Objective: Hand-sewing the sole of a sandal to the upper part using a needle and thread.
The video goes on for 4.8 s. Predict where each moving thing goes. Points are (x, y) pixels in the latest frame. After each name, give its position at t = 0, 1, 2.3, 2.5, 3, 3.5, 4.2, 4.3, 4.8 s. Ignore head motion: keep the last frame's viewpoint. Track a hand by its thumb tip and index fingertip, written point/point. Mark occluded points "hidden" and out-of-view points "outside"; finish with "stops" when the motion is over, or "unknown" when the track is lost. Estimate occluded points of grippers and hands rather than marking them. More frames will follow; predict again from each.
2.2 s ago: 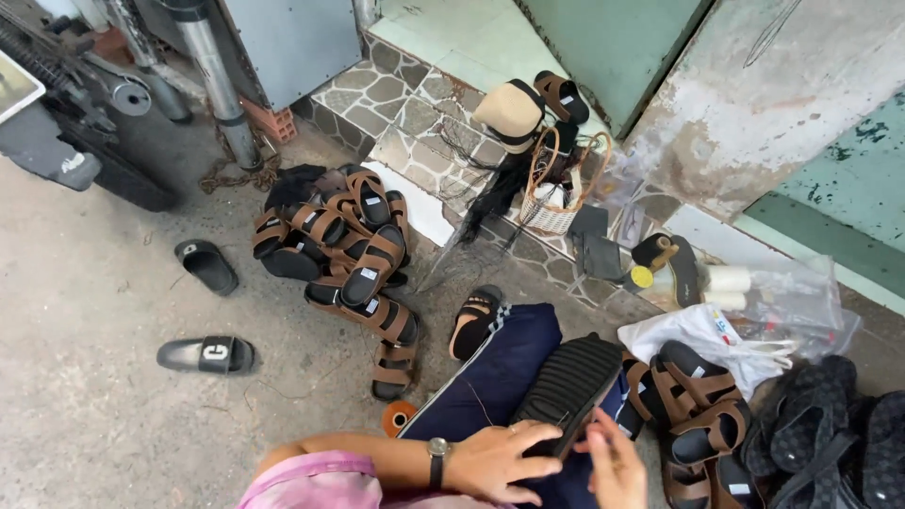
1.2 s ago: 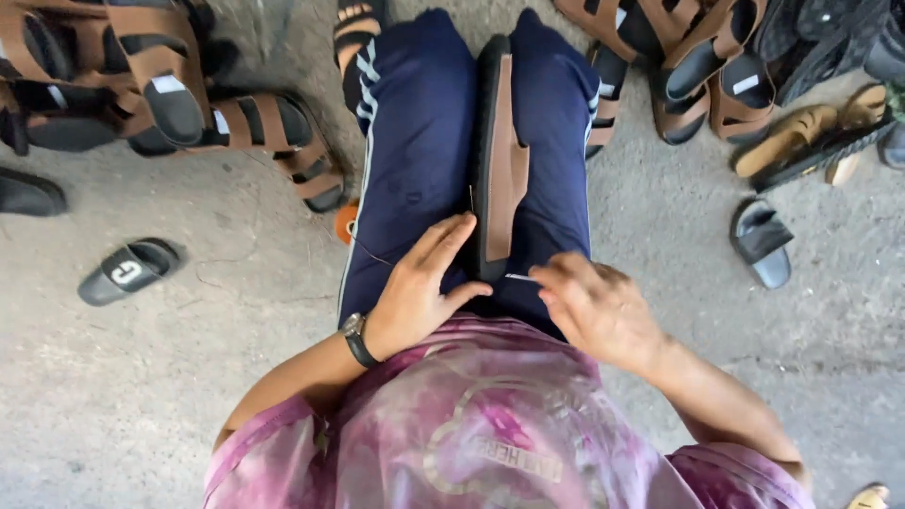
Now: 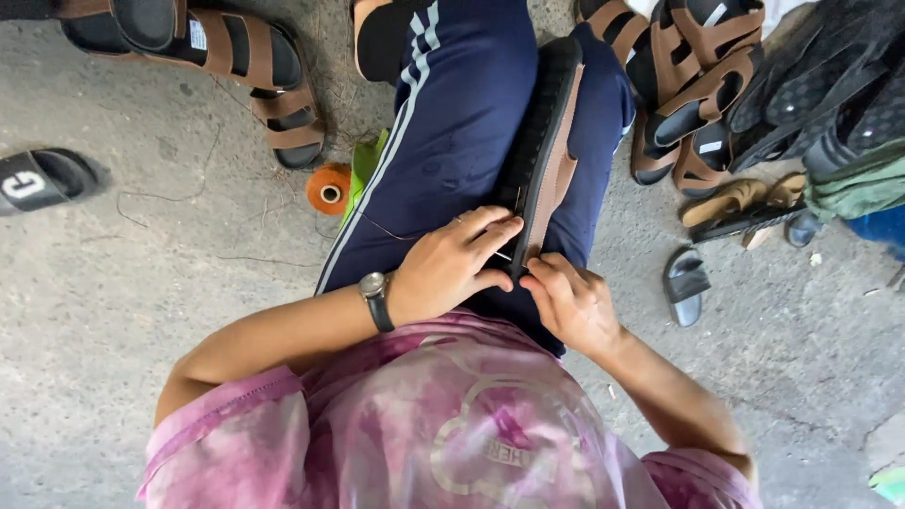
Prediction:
sewing awl needle: (526, 264) (526, 265) (541, 266) (540, 264) (530, 265) (536, 272) (556, 282) (560, 299) (758, 343)
thin brown thread: (389, 232) (464, 243) (485, 257) (484, 256) (489, 257) (495, 274) (416, 248) (416, 243) (524, 274)
left hand: (514, 285)/(518, 226) (476, 271)/(477, 261) (513, 279)/(523, 216) (513, 274)/(523, 215) (519, 278)/(522, 220) (496, 280)/(493, 278) (534, 285)/(533, 287) (543, 293)/(529, 295) (535, 298)/(570, 228)
right hand: (524, 282)/(529, 258) (525, 278)/(533, 258) (568, 279)/(532, 255) (569, 276)/(533, 253) (549, 276)/(526, 256) (521, 280)/(529, 249) (548, 304)/(547, 269) (541, 303)/(542, 285) (681, 334)/(682, 306)

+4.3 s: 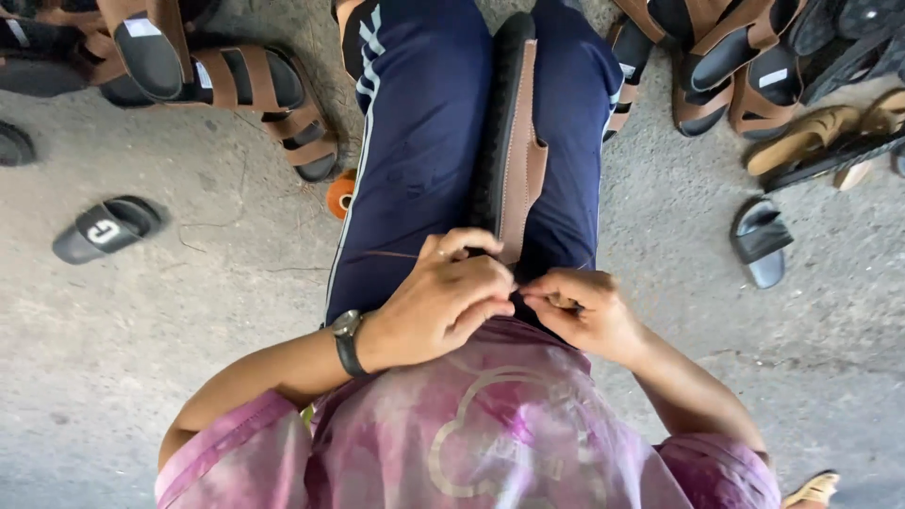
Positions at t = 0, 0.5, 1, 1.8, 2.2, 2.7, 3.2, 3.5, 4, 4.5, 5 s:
brown sandal with black sole: (513, 141) (513, 167) (503, 227) (500, 202) (502, 209) (502, 200) (495, 214) (502, 212) (508, 219) (510, 182) (510, 195)
sewing awl needle: (549, 297) (823, 315) (532, 331) (504, 305) (503, 306) (495, 300) (502, 316) (514, 319) (535, 324) (557, 330) (513, 296)
thin brown thread: (396, 254) (542, 259) (507, 333) (422, 245) (380, 265) (369, 266) (460, 313) (531, 316) (548, 316) (510, 310) (400, 216)
left hand: (515, 299)/(503, 301) (521, 299)/(538, 226) (476, 340)/(469, 294) (409, 184)/(405, 177) (486, 321)/(477, 265) (489, 322)/(481, 269) (468, 331)/(468, 321) (500, 330)/(501, 307) (500, 361)/(487, 343) (503, 232)/(511, 266) (484, 288)/(483, 232)
right hand: (529, 303)/(527, 285) (724, 311)/(726, 278) (581, 359)/(582, 311) (532, 310)/(500, 293) (534, 313)/(500, 296) (512, 311)/(495, 294) (499, 326)/(502, 299) (575, 339)/(538, 314) (797, 363)/(776, 338) (532, 327)/(516, 311) (545, 310)/(513, 289)

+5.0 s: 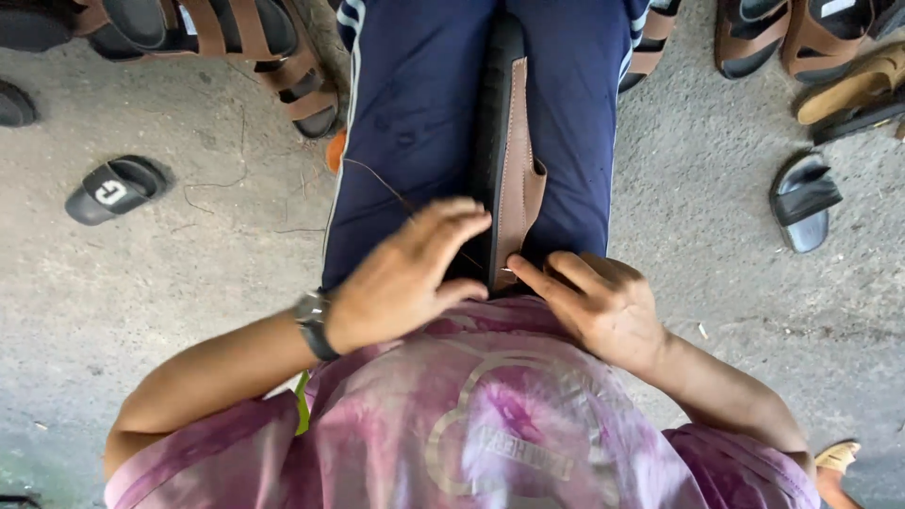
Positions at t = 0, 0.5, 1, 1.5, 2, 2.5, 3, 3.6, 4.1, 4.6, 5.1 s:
sewing awl needle: (515, 271) (504, 268) (501, 274) (521, 286) (530, 284) (564, 291) (548, 281) (515, 258) stops
thin brown thread: (385, 184) (362, 231) (474, 276) (362, 263) (378, 261) (546, 258) (461, 187) (367, 216) (366, 217) (356, 225) (479, 258)
left hand: (480, 264)/(479, 202) (499, 289)/(488, 228) (472, 281)/(469, 261) (494, 299)/(491, 304) (511, 314)/(495, 316) (475, 309)/(459, 275) (462, 86)/(465, 150) (491, 282)/(486, 211) (490, 281)/(487, 214) (487, 283)/(474, 232) (490, 270)/(480, 249)
right hand: (549, 287)/(514, 264) (524, 279)/(506, 260) (524, 285)/(506, 264) (554, 298)/(541, 292) (558, 295)/(547, 296) (624, 301)/(619, 268) (522, 277)/(508, 266) (549, 278)/(510, 250) (554, 278)/(512, 250) (510, 273)/(507, 252) (567, 272)/(531, 246)

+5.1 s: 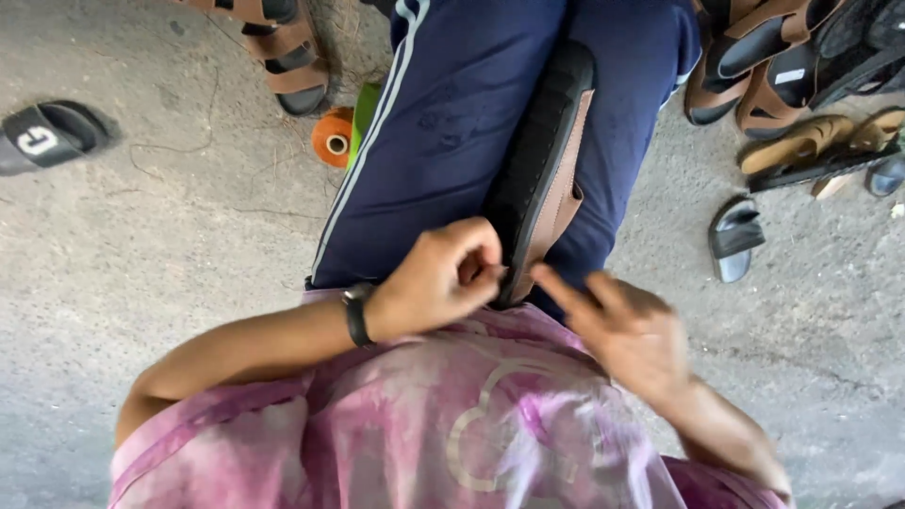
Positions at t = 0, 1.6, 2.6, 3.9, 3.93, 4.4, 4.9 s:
brown sandal with black sole: (546, 173) (542, 184) (546, 183) (538, 190) (542, 187) (552, 167) (539, 191)
thin brown thread: (501, 271) (555, 273) (417, 172) hidden hidden (391, 247) (557, 271)
left hand: (509, 284)/(504, 263) (508, 318)/(517, 230) (492, 246)/(514, 178) (488, 289)/(499, 289) (491, 286)/(499, 280) (532, 294)/(549, 288) (510, 315)/(491, 274)
right hand: (586, 294)/(557, 266) (844, 338)/(876, 337) (574, 287)/(544, 267) (529, 295)/(536, 271) (529, 294)/(536, 269) (596, 312)/(566, 290) (829, 303)/(801, 294)

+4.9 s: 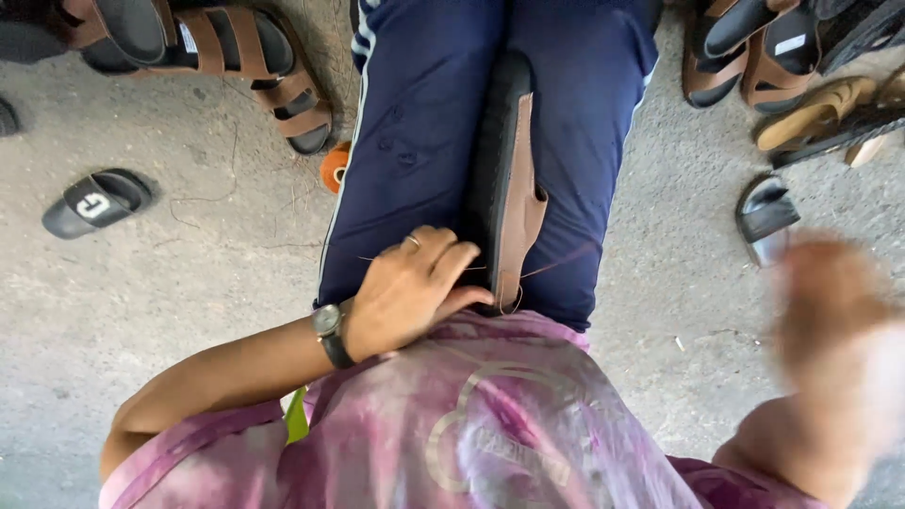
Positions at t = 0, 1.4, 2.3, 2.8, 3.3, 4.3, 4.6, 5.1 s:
brown sandal with black sole: (511, 184) (518, 168) (510, 167) (520, 166) (473, 185) (517, 168) stops
sewing awl needle: hidden hidden (527, 274) (542, 281) (535, 273) (522, 259) (518, 247) (513, 247)
thin brown thread: (554, 263) (381, 212) (379, 241) (384, 235) (403, 217) (448, 174) (390, 159) (380, 182)
left hand: (497, 308)/(474, 269) (507, 274)/(498, 204) (501, 296)/(503, 296) (513, 298)/(516, 285) (467, 300)/(462, 291) (434, 107)/(434, 90) (485, 270)/(487, 172) (495, 270)/(501, 175)
right hand: (841, 263)/(812, 257) (531, 269)/(514, 250) (568, 295)/(545, 286) (584, 285)/(574, 277) unknown

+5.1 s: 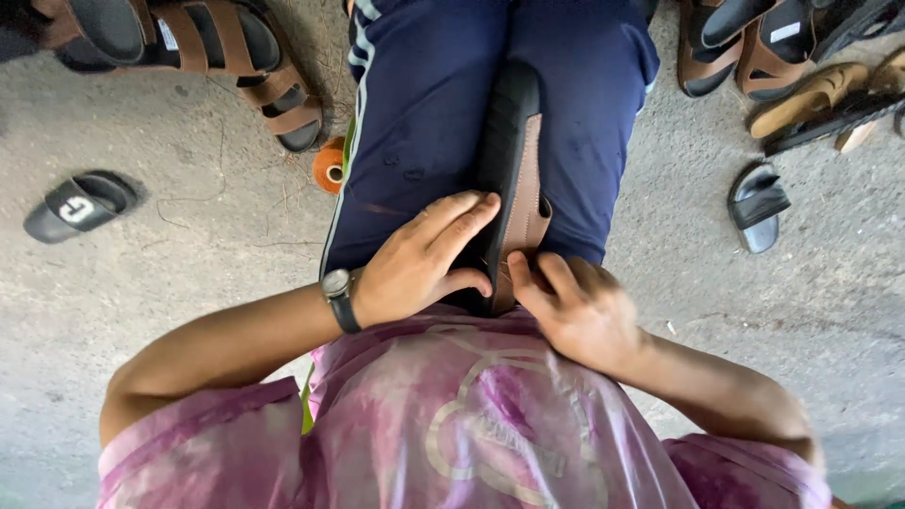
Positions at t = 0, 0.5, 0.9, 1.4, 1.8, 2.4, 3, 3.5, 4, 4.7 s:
brown sandal with black sole: (515, 187) (510, 192) (517, 176) (516, 193) (539, 169) (524, 188) stops
sewing awl needle: (512, 267) (513, 271) (534, 281) (562, 295) (586, 307) (531, 254) (514, 253) (535, 258) (551, 264) (571, 270)
thin brown thread: (379, 208) (476, 263) (550, 267) (568, 264) (535, 273) (390, 192) (375, 193) (375, 256) (570, 275) (512, 169)
left hand: (496, 292)/(500, 202) (474, 274)/(477, 258) (518, 286)/(534, 270) (511, 316)/(503, 252) (521, 216)/(543, 238) (492, 264)/(499, 187) (499, 274)/(484, 231) (509, 271)/(505, 245) (525, 305)/(512, 286) (517, 70)/(508, 129)
right hand: (539, 284)/(513, 259) (511, 286)/(517, 264) (593, 301)/(558, 279) (811, 251)/(825, 232) (555, 298)/(540, 284) (570, 269)/(530, 246) (528, 267)/(520, 247) (586, 279)/(551, 254) (708, 273)/(712, 262) (546, 273)/(531, 258)

